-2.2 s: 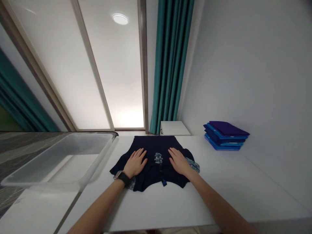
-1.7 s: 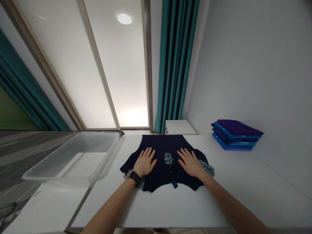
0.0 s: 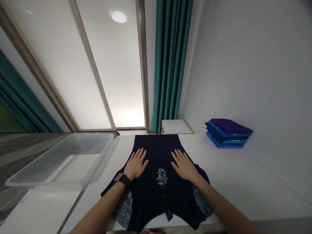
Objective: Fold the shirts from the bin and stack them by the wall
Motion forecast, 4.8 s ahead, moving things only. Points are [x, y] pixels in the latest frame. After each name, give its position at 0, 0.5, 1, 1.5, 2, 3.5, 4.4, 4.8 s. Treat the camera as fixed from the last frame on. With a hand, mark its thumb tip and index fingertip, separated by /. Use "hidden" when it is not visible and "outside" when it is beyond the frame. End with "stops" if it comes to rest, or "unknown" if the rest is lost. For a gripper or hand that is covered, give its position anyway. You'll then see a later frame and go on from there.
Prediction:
right hand: [171, 162]/[172, 152] [171, 168]/[172, 157] [168, 154]/[169, 146] unknown

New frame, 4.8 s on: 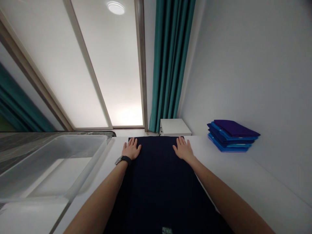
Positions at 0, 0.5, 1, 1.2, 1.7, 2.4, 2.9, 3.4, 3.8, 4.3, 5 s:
navy shirt with patterned sleeves: [161, 184] [161, 185] [161, 188] [161, 187] [160, 183] [159, 180] [160, 184] [160, 182] [159, 176] [158, 177] [158, 166]
left hand: [140, 145]/[137, 139] [140, 144]/[137, 139] [148, 155]/[143, 147] [147, 153]/[143, 145] unknown
right hand: [173, 146]/[177, 139] [166, 155]/[170, 146] [166, 155]/[170, 146] unknown

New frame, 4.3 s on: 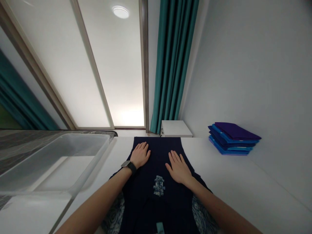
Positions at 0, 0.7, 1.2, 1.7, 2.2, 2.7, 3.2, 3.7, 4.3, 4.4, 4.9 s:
navy shirt with patterned sleeves: [158, 177] [158, 166] [158, 165] [157, 162] stops
left hand: [150, 151]/[149, 145] [148, 153]/[146, 145] [155, 161]/[153, 152] [156, 159]/[156, 151] [159, 167]/[159, 155] [159, 166]/[159, 154] [165, 162]/[166, 151] [181, 162]/[179, 154] stops
right hand: [166, 164]/[169, 153] [165, 152]/[167, 144] [164, 163]/[167, 153] [164, 159]/[166, 150] [162, 167]/[161, 157] [178, 156]/[179, 149] [178, 157]/[178, 149] [182, 155]/[179, 149] [191, 154]/[191, 154] [190, 154]/[191, 155] [196, 155]/[192, 152]

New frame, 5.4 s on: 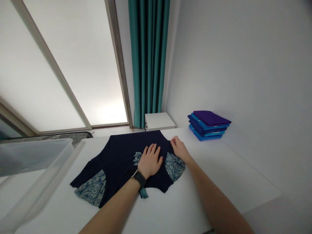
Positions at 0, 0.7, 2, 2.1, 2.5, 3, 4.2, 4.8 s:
left hand: [162, 157]/[161, 147] [162, 157]/[161, 147] [178, 173]/[173, 155] [179, 174]/[172, 155] [180, 176]/[171, 155] unknown
right hand: [171, 141]/[171, 142] [175, 143]/[173, 139] [177, 147]/[175, 144] [178, 148]/[175, 144] [173, 144]/[168, 142] [170, 145]/[169, 144] [173, 148]/[171, 142] [174, 152]/[172, 145]

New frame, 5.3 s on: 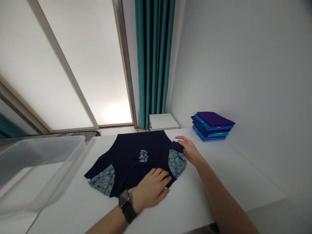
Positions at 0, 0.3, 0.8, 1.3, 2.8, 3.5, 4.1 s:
left hand: [169, 190]/[173, 179] [171, 194]/[177, 182] [169, 190]/[173, 185] [167, 188]/[172, 183] [168, 189]/[171, 171] [162, 177]/[164, 163] [160, 177]/[162, 163]
right hand: [177, 142]/[175, 138] [177, 141]/[175, 138] [175, 143]/[170, 140] [168, 147]/[164, 141] [163, 145]/[162, 140] [169, 145]/[167, 136] [173, 144]/[170, 139]

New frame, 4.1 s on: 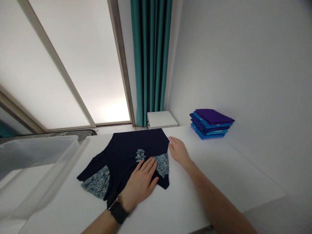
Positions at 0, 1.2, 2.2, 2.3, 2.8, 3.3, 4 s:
left hand: [157, 178]/[160, 163] [166, 193]/[173, 174] [164, 187]/[169, 169] [164, 187]/[169, 170] [158, 178]/[160, 163] [155, 177]/[160, 164] [157, 183]/[165, 176]
right hand: [170, 143]/[168, 138] [172, 142]/[170, 135] [170, 143]/[170, 136] [168, 144]/[168, 137] [159, 152]/[161, 142] [159, 152]/[161, 142] [167, 153]/[163, 151]

